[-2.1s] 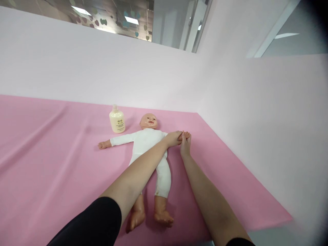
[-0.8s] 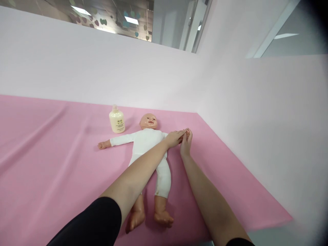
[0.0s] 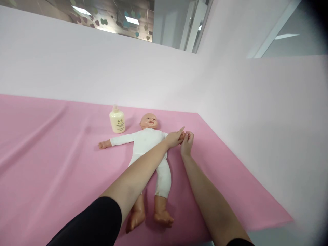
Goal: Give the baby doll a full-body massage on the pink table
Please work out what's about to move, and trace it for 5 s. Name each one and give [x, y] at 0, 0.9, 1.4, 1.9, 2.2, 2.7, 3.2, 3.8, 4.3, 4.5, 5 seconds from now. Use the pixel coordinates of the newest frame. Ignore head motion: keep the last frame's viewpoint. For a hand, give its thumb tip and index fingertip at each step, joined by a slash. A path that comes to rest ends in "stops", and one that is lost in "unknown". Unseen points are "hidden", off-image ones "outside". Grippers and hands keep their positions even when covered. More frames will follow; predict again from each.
left hand: [183, 139]/[184, 129] [183, 141]/[181, 137] [183, 139]/[181, 136] [181, 137]/[182, 133] [183, 140]/[182, 133] [183, 137]/[187, 131] [182, 137]/[188, 134] [181, 141]/[178, 134] [180, 142]/[178, 137] stops
right hand: [187, 134]/[186, 133] [186, 133]/[186, 133] [182, 133]/[183, 131] [180, 133]/[181, 128] [187, 133]/[184, 128] [187, 132]/[184, 130] [184, 133]/[186, 131] [187, 135]/[192, 134] [185, 136]/[192, 132] [182, 137]/[193, 134] [180, 138]/[185, 133]

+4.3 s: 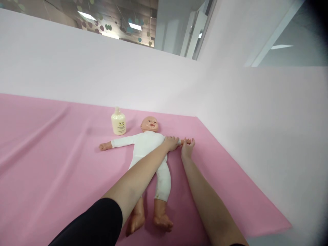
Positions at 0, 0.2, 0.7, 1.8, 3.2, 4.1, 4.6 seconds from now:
left hand: [180, 145]/[178, 141] [180, 145]/[178, 140] [178, 144]/[180, 139] [125, 145]/[124, 139] [120, 137]/[121, 132] [117, 135]/[122, 133] [107, 132]/[116, 133]
right hand: [185, 139]/[192, 136] [182, 141]/[193, 138] [180, 141]/[185, 137] [178, 144]/[177, 138] [113, 142]/[114, 140] [116, 136]/[110, 140] [110, 145]/[110, 137]

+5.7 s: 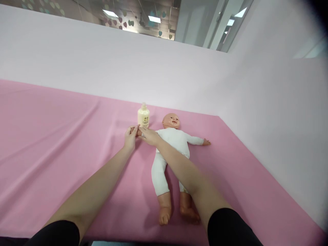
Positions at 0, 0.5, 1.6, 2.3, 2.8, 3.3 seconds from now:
left hand: [137, 127]/[137, 127] [142, 128]/[141, 128] [136, 129]/[132, 129] [132, 131]/[133, 130] [131, 135]/[134, 131] [162, 161]/[165, 159]
right hand: [137, 136]/[137, 129] [139, 135]/[135, 125] [138, 138]/[139, 126] [139, 139]/[137, 133] [161, 170]/[156, 164] [171, 193]/[163, 174]

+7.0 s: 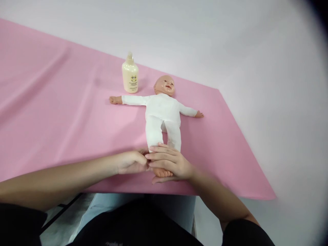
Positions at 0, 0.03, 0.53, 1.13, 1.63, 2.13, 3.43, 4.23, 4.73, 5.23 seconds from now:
left hand: [146, 169]/[167, 152] [145, 168]/[166, 152] [154, 142]/[161, 148] [147, 131]/[154, 148] [142, 129]/[154, 142] [146, 130]/[152, 132] [153, 185]/[172, 169] [155, 161]/[161, 152] [156, 158]/[158, 163] [156, 159]/[156, 164]
right hand: [154, 183]/[148, 165] [154, 183]/[149, 166] [151, 181]/[145, 163] [160, 172]/[153, 163] [160, 161]/[158, 159] [161, 159]/[163, 155] [168, 150]/[167, 153] [164, 161]/[159, 150] [160, 162]/[162, 158] [162, 177]/[165, 162]

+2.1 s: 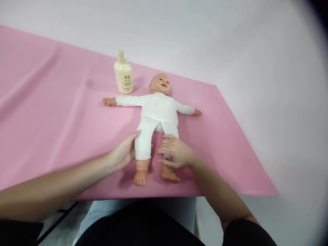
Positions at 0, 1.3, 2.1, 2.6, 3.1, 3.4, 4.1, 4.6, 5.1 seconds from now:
left hand: [141, 132]/[149, 134] [151, 190]/[169, 172] [152, 165]/[158, 155] [153, 161]/[155, 167] [152, 162]/[153, 168] [152, 163]/[153, 168] [156, 177]/[161, 177] [152, 174]/[163, 174] [150, 167]/[160, 167]
right hand: [159, 162]/[161, 157] [165, 152]/[164, 155] [161, 164]/[156, 153] [157, 165]/[160, 160] [159, 181]/[163, 164] [161, 174]/[161, 166] [168, 182]/[160, 173] [159, 171]/[158, 150] [160, 158]/[154, 152]

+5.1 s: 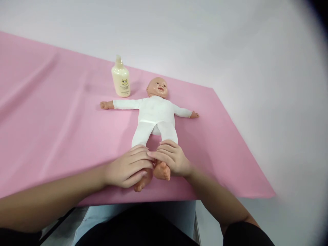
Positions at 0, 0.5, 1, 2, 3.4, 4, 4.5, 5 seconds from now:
left hand: [145, 171]/[155, 170] [149, 174]/[155, 177] [149, 175]/[155, 178] [151, 179]/[155, 182] [149, 159]/[151, 163] [152, 126]/[158, 123] [151, 82]/[150, 81] [154, 85]/[148, 91]
right hand: [156, 161]/[150, 155] [155, 174]/[160, 164] [158, 180]/[159, 172] [157, 190]/[154, 179] [150, 174]/[146, 174] [160, 147]/[153, 147] [165, 133]/[172, 119] [168, 132]/[173, 117]

